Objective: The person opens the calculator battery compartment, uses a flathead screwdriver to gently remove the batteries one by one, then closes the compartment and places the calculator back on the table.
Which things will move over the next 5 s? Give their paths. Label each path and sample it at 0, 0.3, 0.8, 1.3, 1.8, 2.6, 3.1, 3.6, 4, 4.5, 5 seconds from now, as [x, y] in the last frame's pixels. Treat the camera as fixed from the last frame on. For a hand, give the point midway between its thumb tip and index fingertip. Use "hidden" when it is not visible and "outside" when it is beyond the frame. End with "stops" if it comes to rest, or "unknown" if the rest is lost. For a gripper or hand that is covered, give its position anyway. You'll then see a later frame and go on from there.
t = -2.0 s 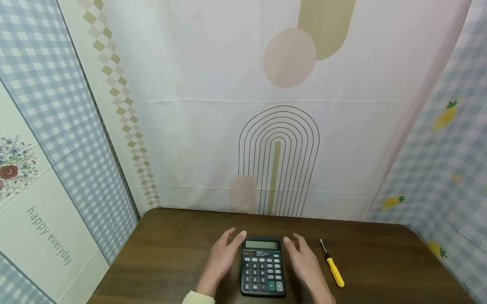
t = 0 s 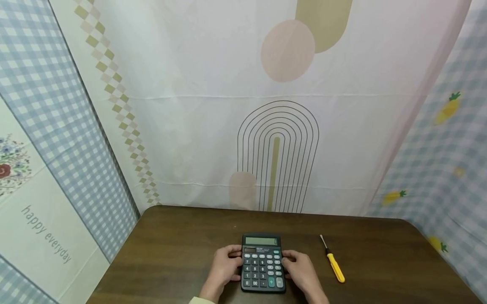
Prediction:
black desktop calculator: [263, 263] [262, 262] [263, 258] [263, 254] [263, 251] [264, 250] [264, 247] [266, 253] stops
left hand: [245, 254] [245, 254] [245, 247] [244, 242] [244, 236] [242, 233] [244, 233] [251, 238] stops
right hand: [284, 257] [283, 256] [285, 251] [286, 247] [286, 241] [289, 234] [286, 234] [282, 236] stops

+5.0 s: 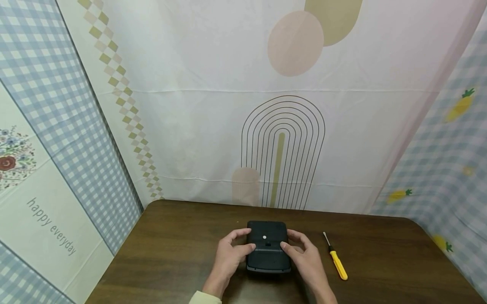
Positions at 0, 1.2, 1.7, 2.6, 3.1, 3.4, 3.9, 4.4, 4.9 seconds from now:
black battery cover: [268, 248] [269, 252] [268, 255] [267, 258] stops
left hand: [256, 237] [257, 242] [258, 245] [256, 248] [256, 248] [256, 249] [256, 249] [255, 245] [256, 243]
right hand: [286, 234] [284, 239] [283, 243] [282, 246] [279, 248] [279, 248] [279, 249] [281, 249] [280, 244]

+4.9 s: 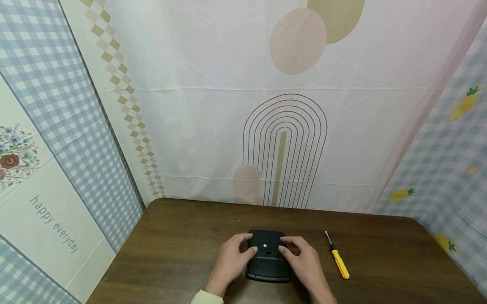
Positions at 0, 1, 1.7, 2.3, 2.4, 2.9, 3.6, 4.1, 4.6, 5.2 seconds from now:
black battery cover: [268, 258] [268, 258] [268, 258] [264, 257] [264, 257] [265, 255] [268, 253] [280, 251] [295, 252] [299, 263]
right hand: [282, 243] [269, 256] [268, 256] [268, 255] [269, 255] [267, 255] [273, 249] [286, 245] [299, 245] [301, 253]

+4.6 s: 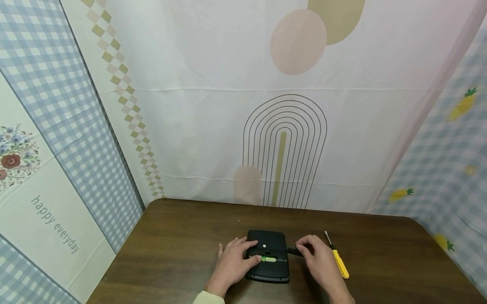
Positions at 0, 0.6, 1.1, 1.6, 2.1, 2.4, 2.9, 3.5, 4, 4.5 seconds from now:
black battery cover: [295, 252] [299, 263] stops
yellow-handled screwdriver: [336, 256] [336, 256] [336, 256] [336, 256] [336, 256] [336, 256] [336, 256] [336, 256] [335, 253] [337, 246]
right hand: [299, 245] [301, 253] [300, 255] [299, 256] [301, 254] [310, 249] [334, 247] [339, 264] [343, 264] [344, 248]

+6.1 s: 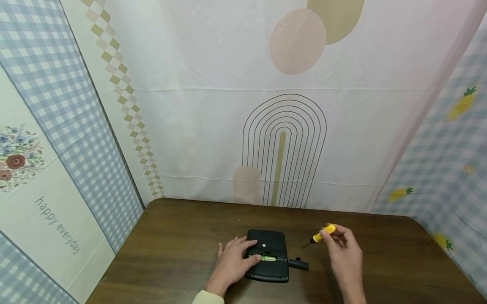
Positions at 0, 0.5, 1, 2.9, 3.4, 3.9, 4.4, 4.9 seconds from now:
yellow-handled screwdriver: [318, 236] [302, 237] [293, 240] [300, 241] [298, 240] [296, 241] stops
right hand: [327, 227] [310, 226] [298, 229] [309, 232] [307, 230] stops

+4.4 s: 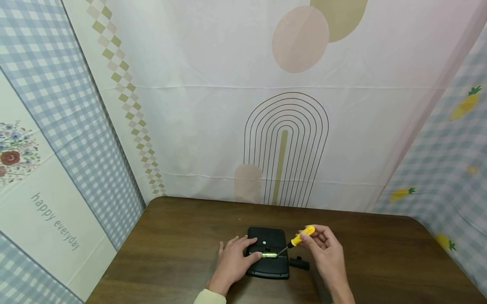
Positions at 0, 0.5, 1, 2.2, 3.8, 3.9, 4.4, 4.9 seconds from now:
yellow-handled screwdriver: [297, 240] [297, 240] [297, 240] [297, 239] [309, 234] [311, 233] [323, 234] [334, 237]
right hand: [306, 230] [305, 229] [305, 229] [305, 228] [319, 227] [321, 228] [333, 229] [343, 232]

